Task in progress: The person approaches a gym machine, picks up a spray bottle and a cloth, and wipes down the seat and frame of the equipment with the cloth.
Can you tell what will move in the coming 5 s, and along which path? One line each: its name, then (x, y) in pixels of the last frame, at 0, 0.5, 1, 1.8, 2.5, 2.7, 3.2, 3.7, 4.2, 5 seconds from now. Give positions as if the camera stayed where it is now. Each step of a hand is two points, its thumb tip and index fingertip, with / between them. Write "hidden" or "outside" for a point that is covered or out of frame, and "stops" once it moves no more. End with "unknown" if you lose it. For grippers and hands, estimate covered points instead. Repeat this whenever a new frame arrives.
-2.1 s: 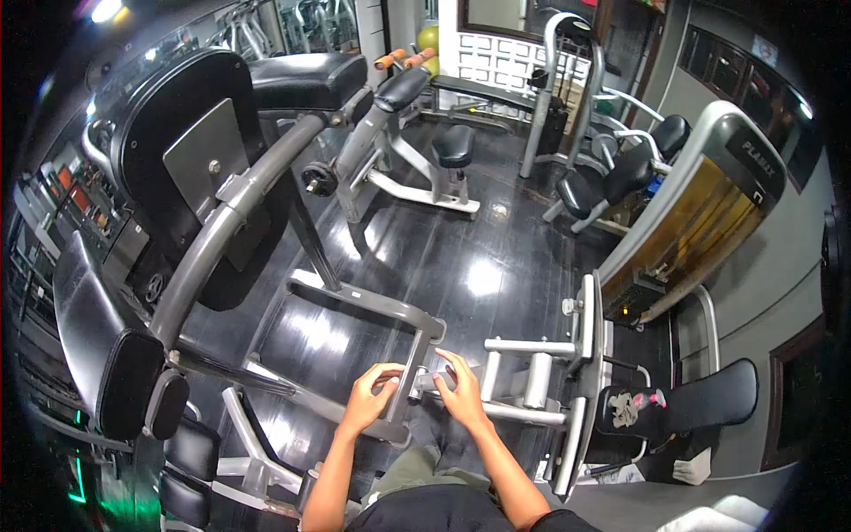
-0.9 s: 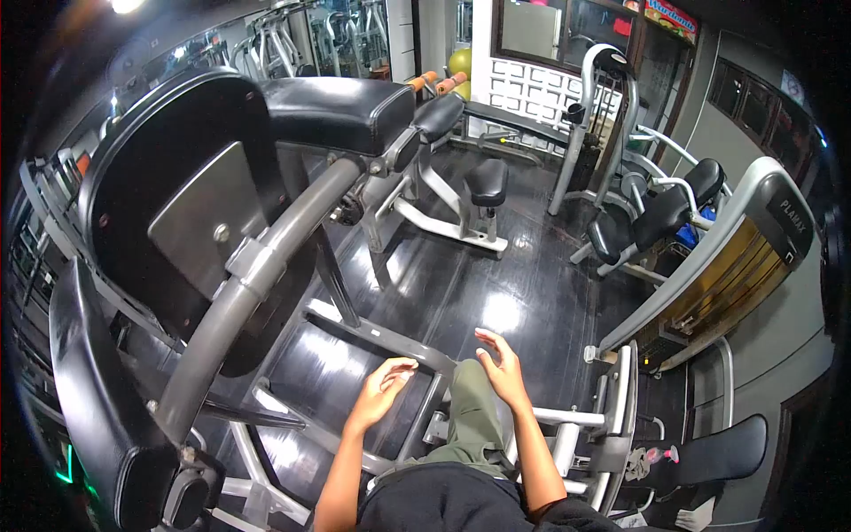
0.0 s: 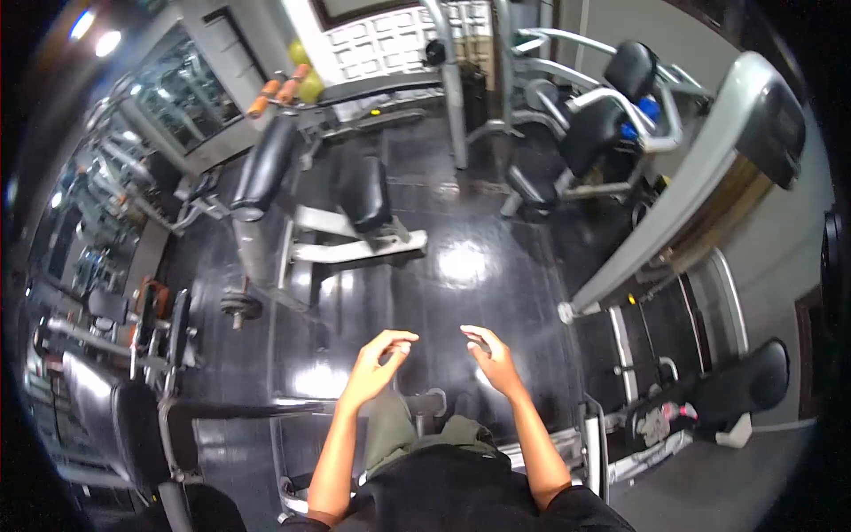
pink spray bottle: (677, 411) (677, 411) (677, 411) (677, 411) (677, 411) (676, 411) (670, 400) (711, 386) (743, 370) (774, 358)
grey cleaning cloth: (653, 426) (653, 426) (653, 426) (653, 426) (653, 426) (657, 429) (638, 418) (678, 433) (720, 423) (740, 419)
left hand: (408, 350)/(413, 338) (531, 283)/(541, 281) (617, 295)/(621, 301) (684, 377)/(690, 381) (664, 408)/(680, 398) (674, 417)/(684, 411) (671, 404)/(672, 402) (713, 391)/(714, 387) (749, 373)/(754, 368) (785, 367)/(781, 367)
right hand: (470, 345)/(465, 329) (571, 323)/(578, 309) (624, 353)/(639, 348) (680, 410)/(685, 413) (659, 423)/(666, 431) (659, 423)/(663, 437) (643, 412)/(649, 424) (685, 442)/(679, 442) (731, 433)/(726, 431) (751, 419)/(745, 426)

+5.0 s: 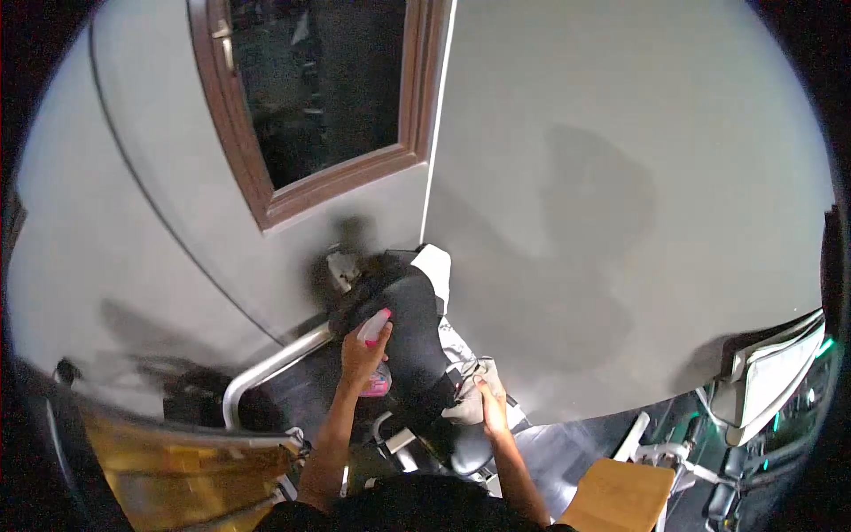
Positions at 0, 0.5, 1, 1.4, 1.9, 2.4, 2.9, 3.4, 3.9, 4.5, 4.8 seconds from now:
pink spray bottle: (375, 356) (360, 319) (353, 320) (346, 330) (344, 326) (346, 326) (345, 326) (345, 326) (342, 332) stops
grey cleaning cloth: (472, 394) (428, 376) (418, 375) (427, 339) (416, 270) (428, 276) (407, 284) (392, 295) (388, 297) (391, 299) (415, 274)
left hand: (389, 325)/(383, 318) (378, 285)/(381, 282) (373, 283)/(380, 283) (356, 289)/(367, 290) (356, 287)/(367, 289) (357, 288)/(368, 292) (355, 287)/(367, 291) (354, 290)/(365, 294) (350, 296)/(362, 300) (348, 297)/(361, 299) (348, 297)/(356, 304)
right hand: (476, 380)/(477, 368) (430, 360)/(442, 351) (420, 359)/(429, 352) (419, 327)/(427, 324) (409, 272)/(414, 262) (423, 282)/(423, 267) (403, 288)/(395, 269) (386, 298)/(377, 281) (382, 300)/(374, 283) (387, 303)/(378, 283) (410, 279)/(413, 265)

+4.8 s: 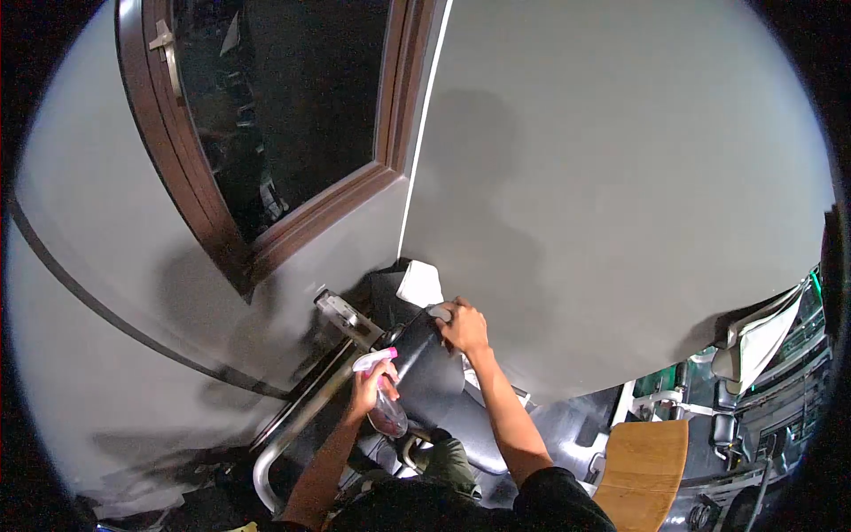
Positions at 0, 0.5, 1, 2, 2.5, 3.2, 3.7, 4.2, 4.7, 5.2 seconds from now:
pink spray bottle: (383, 399) (381, 399) (357, 414) (345, 432) (342, 433) (353, 432) (354, 421) (365, 419) (384, 403) (380, 405)
grey cleaning cloth: (440, 315) (425, 332) (415, 342) (394, 353) (390, 386) (406, 374) (416, 386) (422, 389) (432, 371) (435, 364)
left hand: (383, 361)/(391, 365) (378, 361)/(388, 372) (355, 381)/(362, 372) (341, 400)/(347, 390) (341, 403)/(348, 393) (356, 401)/(360, 390) (360, 398)/(351, 390) (369, 394)/(364, 384) (395, 368)/(397, 358) (394, 371)/(397, 364)
right hand: (441, 324)/(439, 307) (427, 340)/(422, 324) (421, 353)/(410, 335) (405, 365)/(390, 352) (396, 392)/(384, 378) (412, 386)/(407, 364) (410, 388)/(413, 374) (420, 385)/(425, 373) (431, 369)/(437, 360) (435, 360)/(442, 352)

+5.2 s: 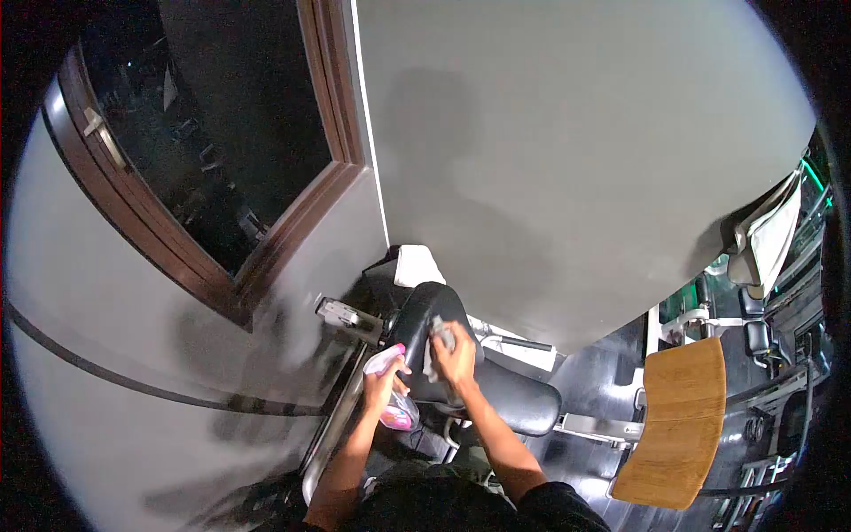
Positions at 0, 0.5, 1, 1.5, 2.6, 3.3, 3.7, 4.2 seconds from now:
pink spray bottle: (395, 395) (395, 393) (396, 394) (407, 375) (412, 360) stops
grey cleaning cloth: (439, 340) (437, 346) (441, 348) (439, 343) (447, 289) (460, 290) (449, 292) (449, 317)
left hand: (399, 358)/(402, 351) (397, 357)/(400, 352) (397, 356)/(399, 352) (410, 331)/(410, 325) (419, 315)/(423, 314) stops
right hand: (437, 337)/(443, 327) (433, 345)/(438, 333) (436, 350)/(439, 337) (434, 343)/(438, 332) (437, 286)/(434, 279) (448, 287)/(445, 282) (444, 287)/(444, 281) (445, 315)/(449, 307)

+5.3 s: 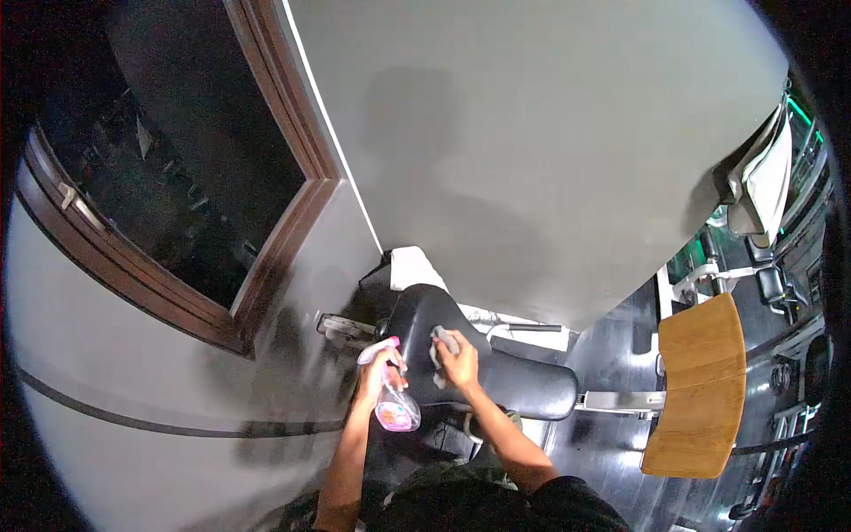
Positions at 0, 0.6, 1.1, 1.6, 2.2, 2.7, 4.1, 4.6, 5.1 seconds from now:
pink spray bottle: (392, 394) (389, 392) (390, 394) (389, 409) (392, 411) (389, 422) (382, 462) (385, 469) (386, 469)
grey cleaning cloth: (443, 348) (448, 348) (441, 360) (442, 378) (439, 379) (434, 392) (386, 404) (395, 411) (412, 415)
left hand: (387, 348)/(397, 343) (387, 345)/(397, 352) (384, 349)/(395, 357) (381, 371)/(391, 362) (380, 374)/(391, 365) (381, 388)/(386, 376) (370, 433)/(377, 425) (375, 440)/(381, 429) (373, 440)/(380, 433)
right hand: (439, 340)/(442, 333) (445, 331)/(449, 327) (439, 349)/(441, 344) (439, 365)/(444, 360) (437, 368)/(439, 363) (431, 387)/(435, 383) (395, 420)/(381, 400) (395, 418)/(394, 403) (410, 418)/(414, 409)

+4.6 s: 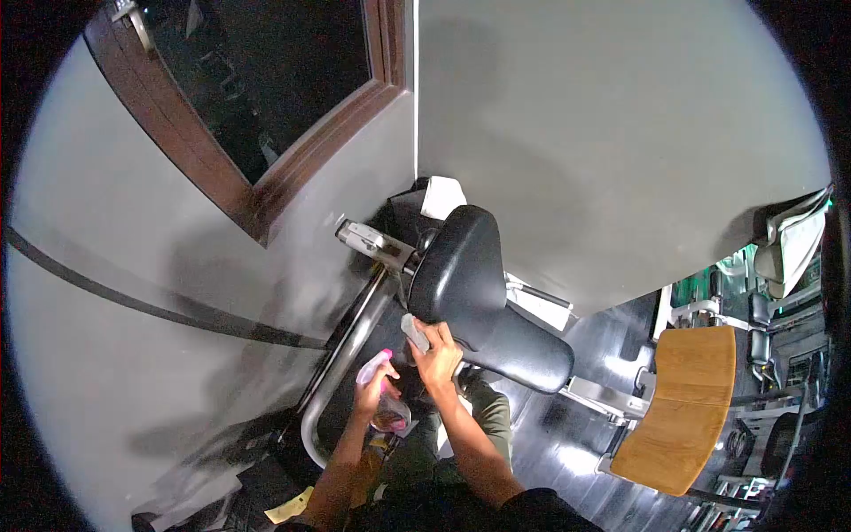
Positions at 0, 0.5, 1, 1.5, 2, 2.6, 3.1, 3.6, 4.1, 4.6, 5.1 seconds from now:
pink spray bottle: (386, 399) (385, 399) (390, 397) (401, 394) (420, 362) (430, 316) (425, 321) (423, 321) (424, 323) (431, 318) (449, 297)
grey cleaning cloth: (415, 334) (430, 343) (442, 346) (440, 342) (468, 339) (473, 318) (479, 312) (482, 304) (486, 296) (482, 303) (486, 294)
left hand: (384, 362)/(390, 353) (380, 363)/(388, 356) (386, 361)/(392, 362) (399, 353)/(408, 359) (418, 323)/(425, 317) (430, 271)/(439, 279) (423, 274)/(432, 292) (421, 276)/(432, 282) (424, 273)/(434, 280) (432, 269)/(435, 264) (460, 242)/(460, 242)
right hand: (412, 343)/(417, 325) (426, 346)/(435, 337) (437, 352)/(451, 341) (436, 346)/(449, 338) (464, 338)/(471, 328) (469, 314)/(476, 307) (474, 310)/(482, 303) (479, 297)/(486, 291) (485, 288)/(491, 282) (480, 296)/(486, 289) (487, 289)/(491, 282)

